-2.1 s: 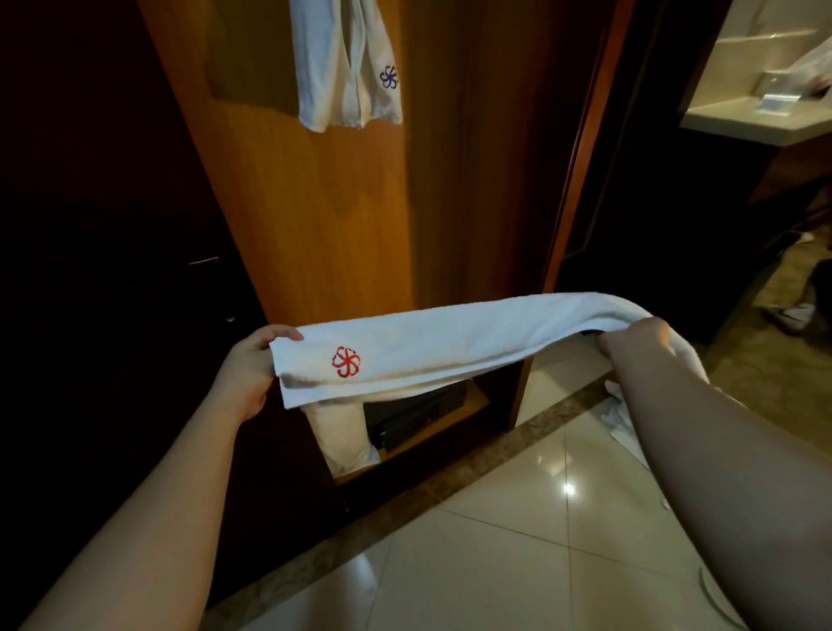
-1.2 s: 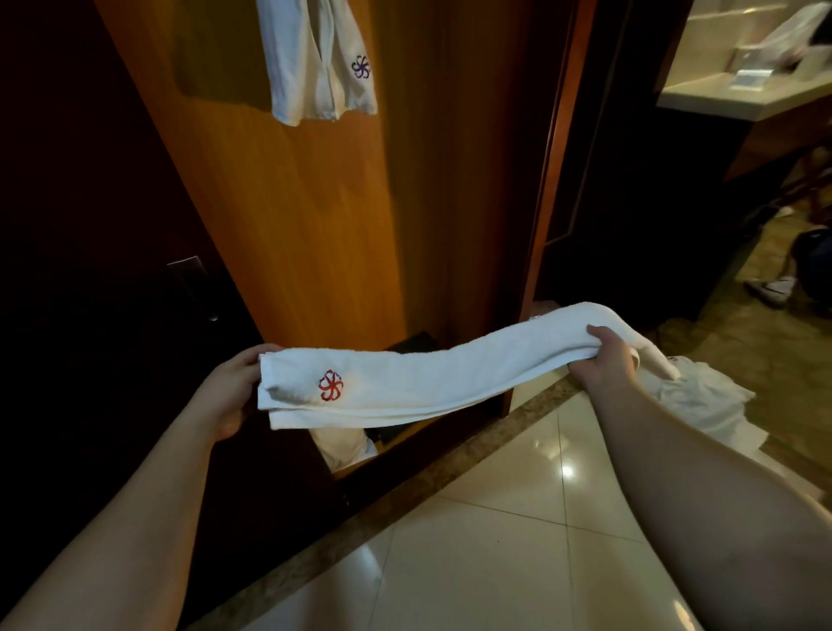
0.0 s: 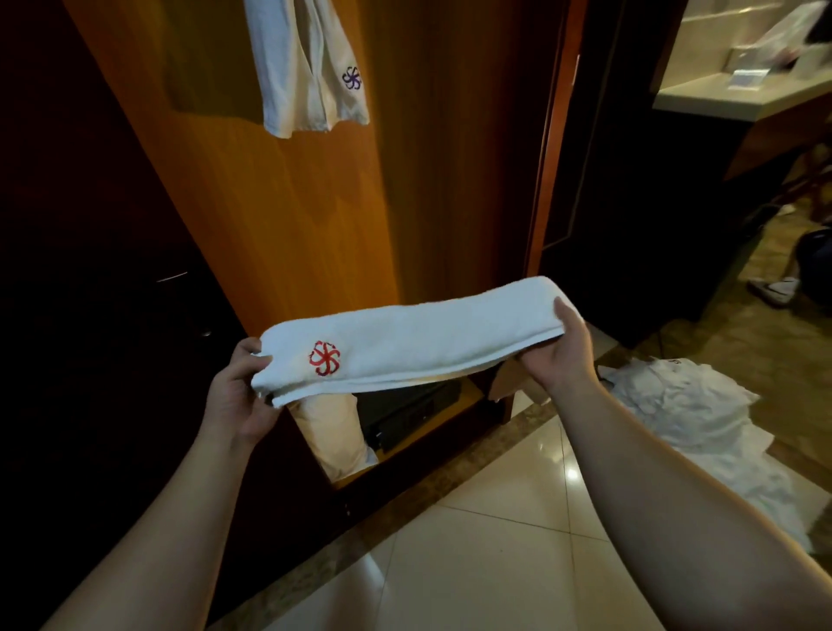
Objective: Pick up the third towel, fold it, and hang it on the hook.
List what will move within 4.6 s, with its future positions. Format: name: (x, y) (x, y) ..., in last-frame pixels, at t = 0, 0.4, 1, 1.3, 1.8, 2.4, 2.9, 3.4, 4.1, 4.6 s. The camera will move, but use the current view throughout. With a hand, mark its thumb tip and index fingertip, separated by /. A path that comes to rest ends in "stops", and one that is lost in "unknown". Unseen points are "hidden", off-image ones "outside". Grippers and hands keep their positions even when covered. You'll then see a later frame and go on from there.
white towel with red flower logo: (501, 317) (491, 283) (451, 124) (435, 2) outside outside outside outside outside outside
left hand: (275, 364)/(263, 351) (314, 402)/(311, 378) (385, 348)/(371, 334) (385, 254)/(382, 252) (388, 7)/outside outside/(368, 32) outside outside outside outside
right hand: (552, 299)/(536, 307) (517, 270)/(524, 277) (467, 106)/(476, 106) outside outside outside outside outside outside outside

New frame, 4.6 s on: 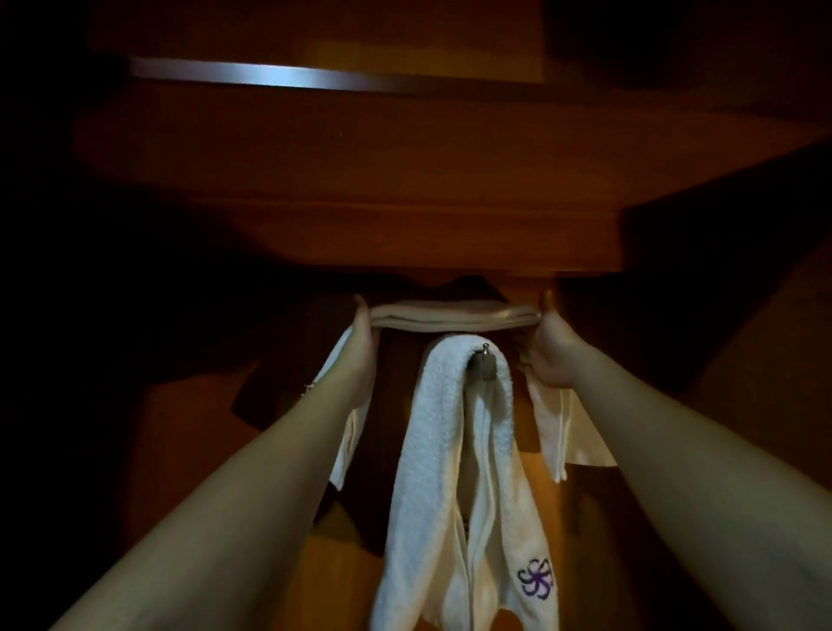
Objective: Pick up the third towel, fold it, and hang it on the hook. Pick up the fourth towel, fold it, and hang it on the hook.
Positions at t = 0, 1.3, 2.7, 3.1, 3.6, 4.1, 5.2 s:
left hand: (360, 297)/(403, 314) (375, 482)/(424, 513) unknown
right hand: (544, 288)/(505, 318) (522, 489)/(487, 522) unknown

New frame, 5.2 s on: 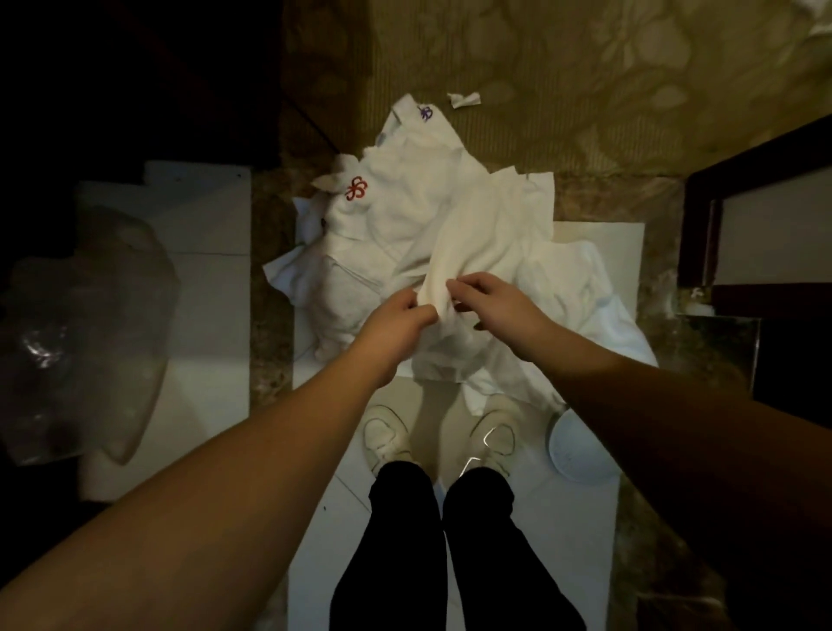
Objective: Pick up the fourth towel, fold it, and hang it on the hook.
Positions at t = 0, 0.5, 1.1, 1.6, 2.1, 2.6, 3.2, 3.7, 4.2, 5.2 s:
white towel with red flower logo: (458, 260) (424, 344) (383, 489) hidden hidden hidden hidden hidden hidden hidden
left hand: (437, 315)/(439, 308) (435, 346)/(448, 334) unknown
right hand: (446, 284)/(452, 286) (460, 351)/(450, 311) unknown

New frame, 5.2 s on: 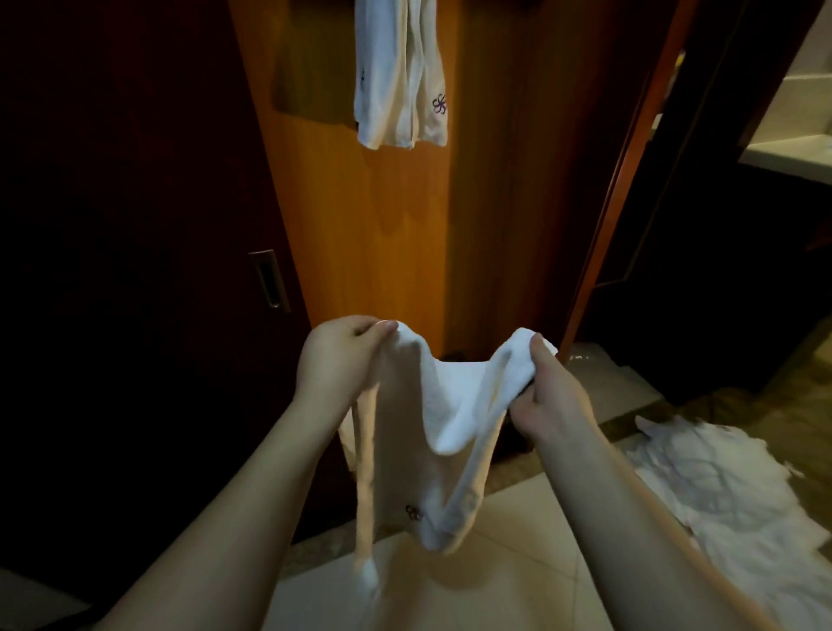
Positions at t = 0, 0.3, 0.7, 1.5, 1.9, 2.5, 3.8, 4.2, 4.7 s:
white towel with red flower logo: (429, 442) (435, 482) (449, 502) (447, 506) (469, 527) (508, 482) (496, 445) (465, 386) (442, 389)
left hand: (389, 317)/(393, 323) (414, 349)/(416, 371) (429, 395)/(437, 393) (429, 381)/(456, 410) (445, 442)/(452, 425) (474, 495)/(453, 450) (408, 347)/(396, 336) (371, 244)/(367, 246) (348, 222)/(340, 219)
right hand: (527, 336)/(507, 350) (472, 359)/(447, 362) (462, 368)/(444, 375) (463, 439)/(442, 398) (484, 400)/(461, 387) (560, 368)/(535, 356) (592, 305)/(565, 301) (563, 237)/(545, 232) (549, 228)/(530, 241)

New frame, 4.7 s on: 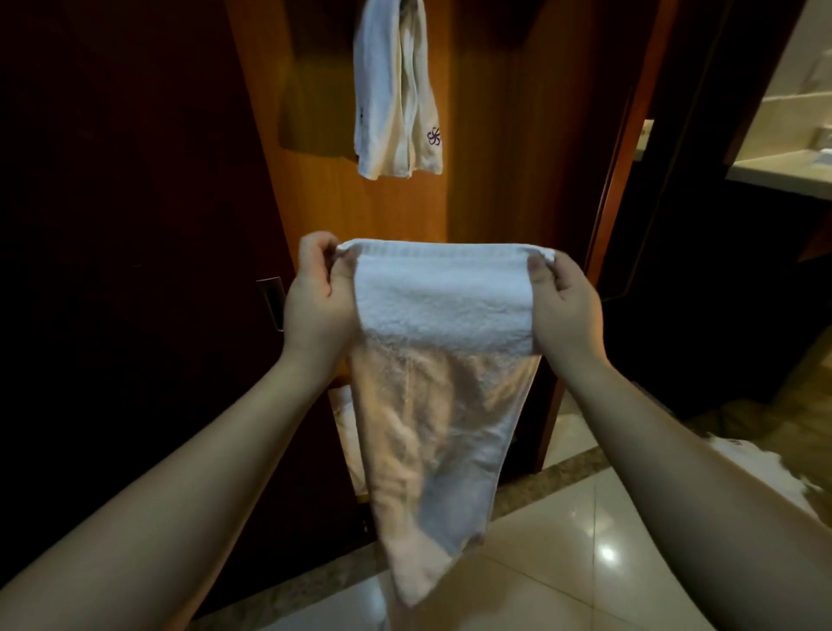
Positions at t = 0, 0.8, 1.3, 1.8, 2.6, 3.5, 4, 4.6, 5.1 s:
white towel with red flower logo: (439, 403) (430, 410) (455, 441) (435, 474) (436, 463) (447, 450) (439, 461) (471, 461) (488, 424)
left hand: (348, 251)/(341, 248) (333, 241)/(329, 237) (392, 353)/(408, 361) (398, 386)/(407, 385) (376, 373)/(387, 370) (442, 397)/(462, 379) unknown
right hand: (533, 250)/(516, 262) (518, 296)/(501, 283) (512, 323)/(494, 324) (509, 398)/(494, 404) (492, 374)/(476, 381) (462, 382)/(429, 383) (424, 445)/(450, 343) (487, 333)/(459, 352) (532, 247)/(481, 270)

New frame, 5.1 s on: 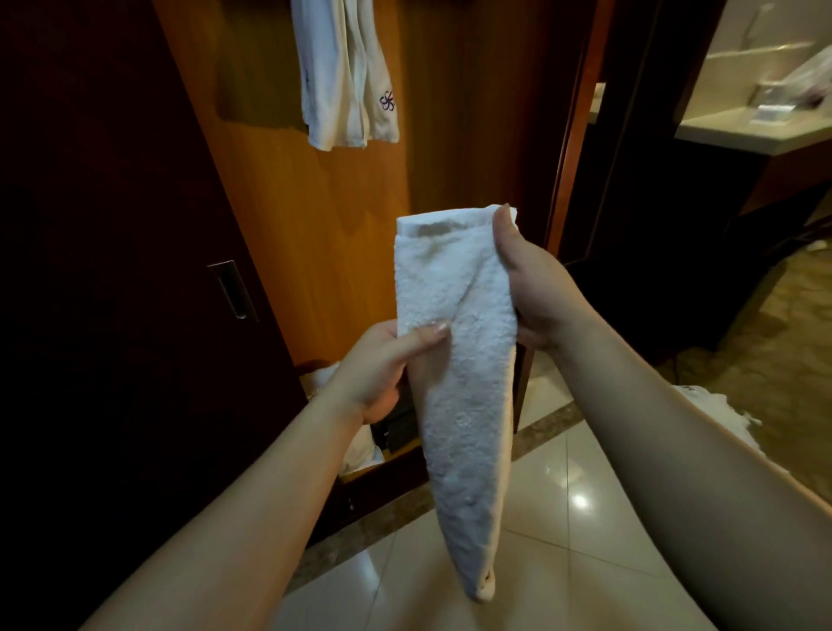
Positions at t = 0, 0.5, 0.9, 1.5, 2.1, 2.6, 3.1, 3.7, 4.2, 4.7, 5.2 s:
white towel with red flower logo: (460, 390) (419, 350) (420, 343) (420, 372) (494, 146) (465, 81) (493, 157) (499, 196) (496, 236) (492, 265) (492, 224)
left hand: (451, 334)/(460, 332) (403, 190)/(392, 207) (388, 161)/(385, 179) (366, 136)/(365, 153) (399, 289)/(396, 279) (427, 333)/(404, 304) (275, 282)/(254, 278) (317, 245)/(310, 234) (319, 275)/(334, 274) (316, 334)/(331, 339) (384, 345)/(344, 320)
right hand: (493, 205)/(443, 235) (432, 343)/(430, 332) (439, 324)/(429, 299) (434, 401)/(412, 390) (476, 155)/(458, 167) (461, 77)/(459, 92) (513, 116)/(499, 134) (555, 170)/(551, 172) (542, 243)/(526, 234) (549, 252)/(529, 247) (531, 214)/(517, 203)

